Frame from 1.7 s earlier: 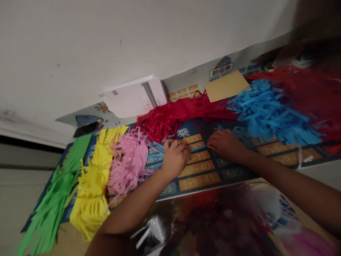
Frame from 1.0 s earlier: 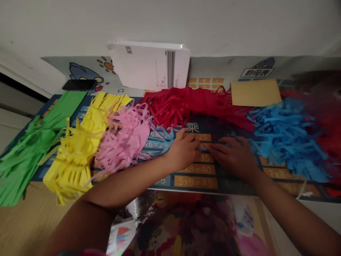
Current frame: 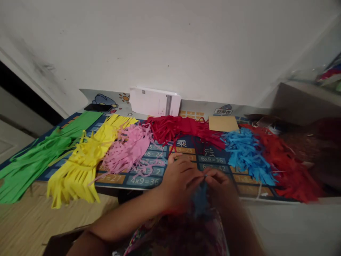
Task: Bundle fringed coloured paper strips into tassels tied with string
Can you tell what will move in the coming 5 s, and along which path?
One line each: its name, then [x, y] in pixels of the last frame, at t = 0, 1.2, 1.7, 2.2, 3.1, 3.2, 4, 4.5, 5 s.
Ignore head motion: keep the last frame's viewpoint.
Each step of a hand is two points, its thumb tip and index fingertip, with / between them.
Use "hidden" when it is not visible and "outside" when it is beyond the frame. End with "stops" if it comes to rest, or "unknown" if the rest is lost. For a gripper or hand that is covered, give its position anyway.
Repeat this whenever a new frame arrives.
blue fringed paper tassel: [200, 198] [185, 185] [185, 189] [186, 190] [186, 190] [186, 190] [182, 191] [188, 178] [185, 179]
left hand: [203, 175]/[202, 177] [190, 170]/[190, 176] [193, 170]/[191, 175] [195, 171]/[193, 176] [193, 172]/[192, 178] [191, 172]/[190, 178] [193, 172]/[193, 176] [195, 178]/[196, 178] [199, 183]/[196, 181]
right hand: [204, 177]/[205, 177] [231, 146]/[230, 147] [234, 145]/[232, 143] [239, 151]/[238, 149] [235, 151]/[232, 150] [234, 153]/[231, 152] [196, 176]/[195, 173] [198, 180]/[197, 179] [198, 182]/[197, 178]

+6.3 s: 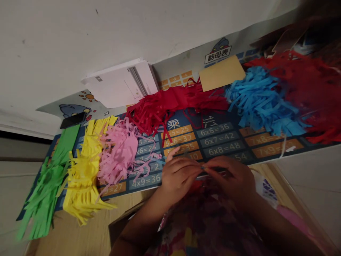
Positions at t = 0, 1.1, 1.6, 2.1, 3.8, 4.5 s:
blue fringed paper tassel: [195, 171] [185, 177] [190, 188] [178, 192] hidden hidden
thin white string: hidden hidden [269, 146] [237, 153] hidden [304, 78]
left hand: [199, 169]/[204, 172] [203, 177]/[207, 179] [195, 164]/[191, 160] [180, 172]/[180, 168] [192, 144]/[191, 147] [179, 102]/[178, 97]
right hand: [208, 168]/[206, 167] [328, 52]/[329, 59] [224, 152]/[224, 157] [188, 173]/[190, 179] unknown

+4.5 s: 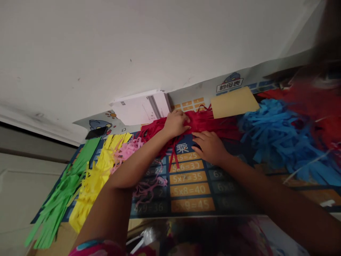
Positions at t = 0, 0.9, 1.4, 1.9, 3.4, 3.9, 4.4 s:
red fringed paper sheet: [186, 122] [187, 121] [192, 122] [185, 121] [151, 156] [180, 172] [220, 181]
left hand: [189, 127]/[189, 122] [186, 128]/[185, 121] [189, 127]/[187, 124] [178, 112]/[181, 113] [118, 170]/[132, 162] [155, 181]/[163, 172] [210, 180]/[210, 176]
right hand: [193, 146]/[193, 141] [187, 146]/[194, 140] [190, 144]/[195, 136] [189, 145]/[191, 129] [143, 172]/[141, 168] unknown

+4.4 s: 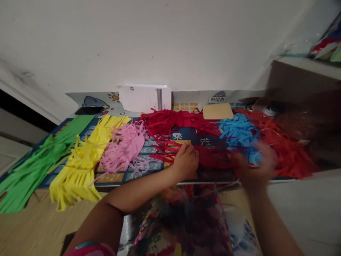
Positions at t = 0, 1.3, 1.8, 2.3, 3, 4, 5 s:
red fringed paper sheet: [204, 156] [190, 155] [191, 156] [193, 154] [193, 151] [191, 151] [190, 154]
left hand: [197, 155]/[197, 154] [182, 153]/[179, 156] [182, 154]/[179, 157] [187, 162]/[186, 162] [185, 157]/[185, 154] [182, 152]/[185, 151] [178, 156]/[179, 157]
right hand: [216, 154]/[221, 143] [199, 151]/[201, 154] [198, 149]/[201, 154] [203, 155]/[200, 154] [200, 152]/[199, 153] [198, 147]/[200, 147] [200, 154]/[201, 157]

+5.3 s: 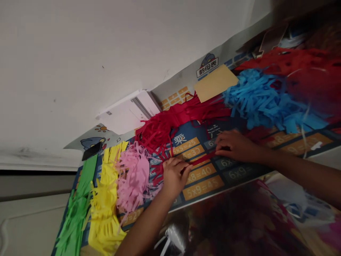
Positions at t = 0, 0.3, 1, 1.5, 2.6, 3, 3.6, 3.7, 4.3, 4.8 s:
red fringed paper sheet: [203, 159] [203, 159] [203, 158] [200, 160] [204, 164] [224, 227] [210, 200] [195, 207] [197, 216] [198, 220]
left hand: [190, 165]/[189, 167] [190, 163]/[189, 168] [200, 163]/[200, 162] [192, 166]/[194, 166] [203, 173]/[205, 170] [214, 211]/[218, 213] [208, 199]/[213, 198] [196, 191]/[202, 192] [192, 187]/[196, 188] [203, 190]/[205, 190]
right hand: [215, 151]/[217, 153] [214, 150]/[218, 152] [207, 153]/[209, 154] [212, 153]/[214, 155] [207, 166]/[208, 168] [219, 212]/[222, 207] [215, 187]/[219, 188] [220, 145]/[219, 150] [231, 105]/[231, 104] [232, 107]/[230, 107]

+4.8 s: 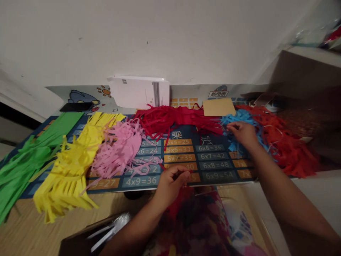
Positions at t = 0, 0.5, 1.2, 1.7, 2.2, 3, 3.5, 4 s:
red fringed paper sheet: [178, 193] [180, 185] [182, 184] [183, 185] [186, 187] [190, 184] [191, 190] [190, 190]
left hand: [192, 171]/[190, 175] [188, 173]/[190, 174] [195, 183]/[193, 179] [195, 183]/[194, 179] [195, 183]/[196, 182] [206, 187]/[207, 188] [199, 183]/[203, 185] [198, 180]/[199, 180]
right hand: [228, 128]/[225, 128] [192, 174]/[192, 169] [194, 181]/[195, 179] [196, 180]/[196, 179] [200, 181]/[200, 178] [273, 124]/[272, 123] [268, 125]/[269, 125] [269, 125]/[271, 125]

